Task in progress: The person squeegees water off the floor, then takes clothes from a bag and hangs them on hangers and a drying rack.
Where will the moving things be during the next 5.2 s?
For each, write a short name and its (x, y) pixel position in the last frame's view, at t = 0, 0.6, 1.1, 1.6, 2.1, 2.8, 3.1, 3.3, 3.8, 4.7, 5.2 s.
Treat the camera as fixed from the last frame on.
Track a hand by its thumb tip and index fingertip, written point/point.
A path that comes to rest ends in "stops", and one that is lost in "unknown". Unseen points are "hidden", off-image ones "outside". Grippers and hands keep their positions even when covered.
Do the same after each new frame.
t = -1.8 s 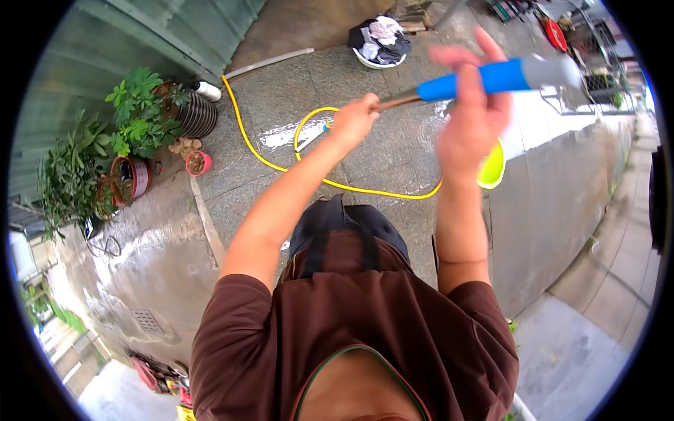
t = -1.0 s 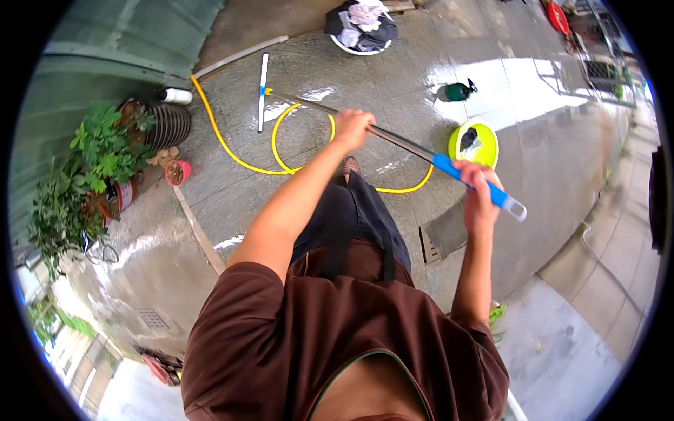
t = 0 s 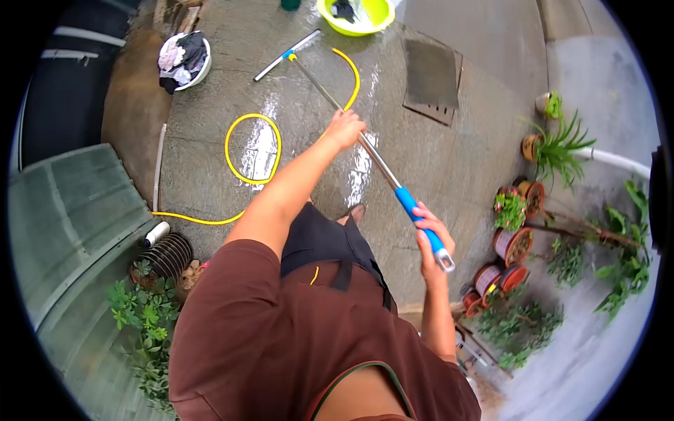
floor squeegee with blue grip: (363, 140) (473, 273) (462, 266) (450, 340) (432, 340) (422, 377) (441, 363) (435, 382) (445, 378) (417, 402) (470, 339)
left hand: (356, 135)/(360, 133) (453, 265)/(455, 264) (437, 249)/(442, 251) (431, 328)/(432, 329) (421, 314)/(423, 315) (415, 356)/(416, 356) (434, 341)/(435, 341) (421, 369)/(422, 370) (440, 360)/(441, 360) (408, 392)/(409, 393) (463, 313)/(465, 310)
right hand: (418, 233)/(419, 225) (517, 350)/(514, 342) (486, 339)/(486, 337) (461, 409)/(457, 406) (418, 385)/(421, 386) (408, 415)/(409, 414) (431, 397)/(434, 398) (430, 420)/(428, 419) (433, 410)/(435, 410) outside (464, 373)/(466, 372)

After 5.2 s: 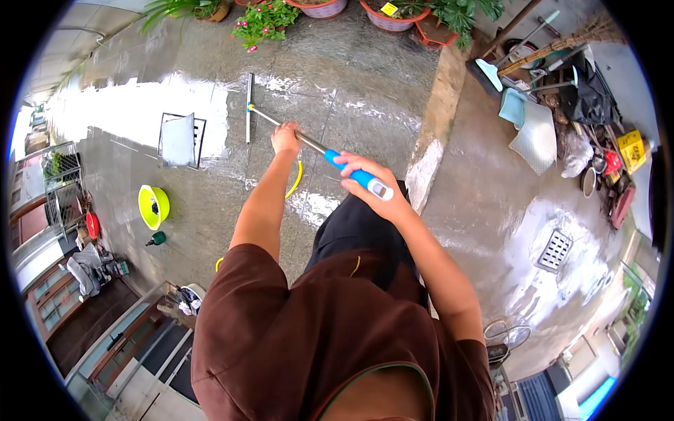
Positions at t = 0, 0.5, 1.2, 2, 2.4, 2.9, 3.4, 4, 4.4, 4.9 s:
floor squeegee with blue grip: (307, 141) (457, 142) (302, 184) (346, 283) (270, 352) (298, 376) (282, 372) (206, 391) (193, 356) (170, 391)
left hand: (302, 134)/(301, 128) (457, 147)/(461, 141) (307, 174)/(306, 163) (372, 239)/(369, 237) (278, 311)/(275, 313) (316, 348)/(313, 347) (293, 339)/(287, 337) (235, 344)/(225, 340) (229, 361)/(226, 359) (234, 391)/(235, 392)
right hand: (351, 185)/(352, 176) (539, 242)/(541, 237) (354, 225)/(354, 220) (403, 402)/(410, 398) (285, 413)/(285, 414) (271, 406)/(271, 405) (266, 410)/(262, 411) (195, 391)/(193, 391) (185, 355)/(182, 352) (165, 392)/(164, 388)

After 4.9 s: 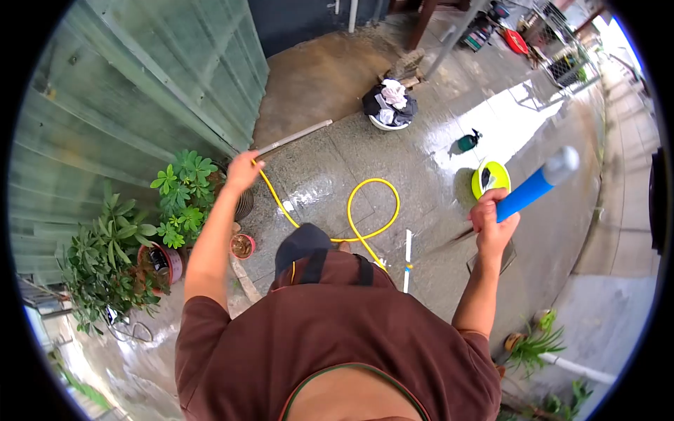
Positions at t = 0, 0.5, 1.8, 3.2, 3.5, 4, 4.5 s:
floor squeegee with blue grip: (469, 232) outside outside outside outside stops
left hand: (262, 164)/(257, 154) (203, 22)/(200, 9) (168, 20)/(164, 7) (156, 25)/(155, 30) (152, 35)/(151, 40) (151, 40)/(150, 45) (148, 43)/(148, 47)
right hand: (488, 198)/(485, 199) outside outside outside stops

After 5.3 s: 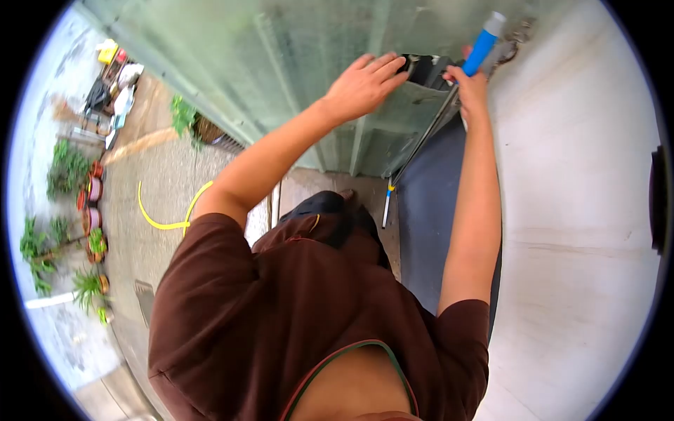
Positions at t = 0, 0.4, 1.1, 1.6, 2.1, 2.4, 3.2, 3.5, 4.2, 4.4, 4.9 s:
floor squeegee with blue grip: (437, 119) (406, 145) (241, 148) (156, 160) (147, 125) (145, 122) (143, 122) (170, 130) (197, 125) (195, 126) (189, 128)
left hand: (388, 86)/(407, 73) (301, 91)/(310, 61) (209, 210)/(205, 195) (180, 222)/(169, 211) (151, 149)/(150, 145) (147, 141)/(144, 142) (146, 131)/(145, 131) (171, 138)/(170, 136) (185, 145)/(189, 137) (183, 161)/(189, 156) (200, 215)/(202, 214)
right hand: (450, 65)/(458, 55) (416, 89)/(430, 70) (169, 93)/(181, 93) (90, 148)/(102, 143) (79, 110)/(87, 113) (106, 99)/(109, 95) (114, 105)/(117, 106) (149, 116)/(160, 113) (191, 245)/(195, 245) (182, 255)/(186, 254) (188, 290)/(190, 290)

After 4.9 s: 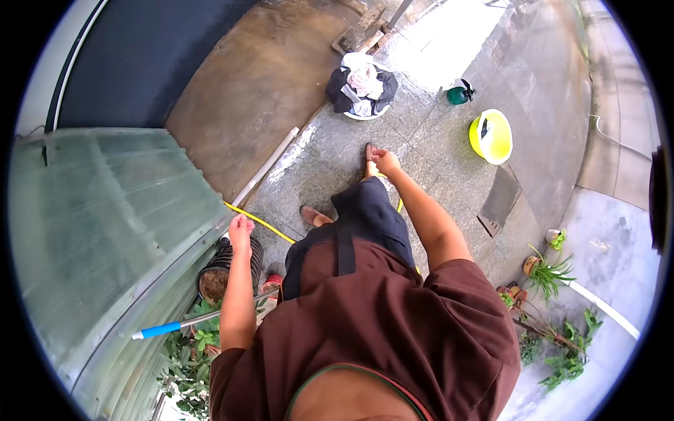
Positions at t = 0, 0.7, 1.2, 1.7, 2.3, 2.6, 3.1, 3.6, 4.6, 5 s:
pale pink underwear: (362, 80) (363, 73) (376, 70) (386, 50) (412, 40) (453, 16) outside outside outside outside
small white cloth: hidden hidden (383, 70) (396, 63) (371, 66) (336, 53) (379, 29) outside hidden hidden
left hand: (243, 215)/(246, 215) (345, 165)/(343, 164) (345, 157)/(343, 156) (371, 72)/(360, 76) (373, 58)/(369, 50) (336, 49)/(336, 41) outside/(380, 9) outside unknown
right hand: (371, 158)/(371, 156) (370, 85)/(358, 77) (384, 71)/(382, 66) (400, 50)/(390, 52) (443, 41)/(420, 33) (489, 14)/outside outside outside outside outside

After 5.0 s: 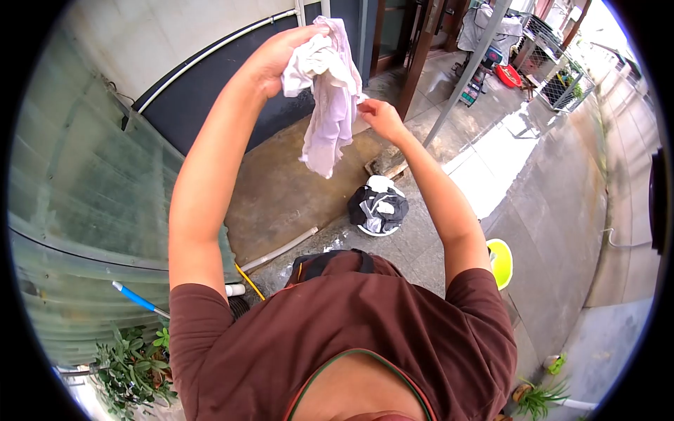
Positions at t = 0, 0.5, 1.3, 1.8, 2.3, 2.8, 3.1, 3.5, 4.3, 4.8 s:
pale pink underwear: (333, 100) (306, 116) (283, 100) (242, 97) (213, 118) (220, 56) (225, 58) (222, 72) (225, 73) (247, 66)
small white cloth: (307, 65) (321, 57) hidden hidden hidden hidden hidden hidden hidden hidden
pale clothes hanger: hidden hidden hidden hidden hidden hidden hidden hidden outside (398, 10)
left hand: (324, 30)/(331, 38) (322, 20)/(331, 26) (216, 41)/(212, 37) (178, 45)/(176, 42) (176, 33)/(176, 28) (193, 10)/(189, 7) (187, 22)/(182, 20) (183, 35)/(178, 33) (193, 43)/(188, 39) (220, 24)/(214, 17)
right hand: (362, 114)/(358, 104) (339, 120)/(346, 112) (358, 91)/(358, 73) (325, 99)/(331, 94) (289, 140)/(272, 126) unknown

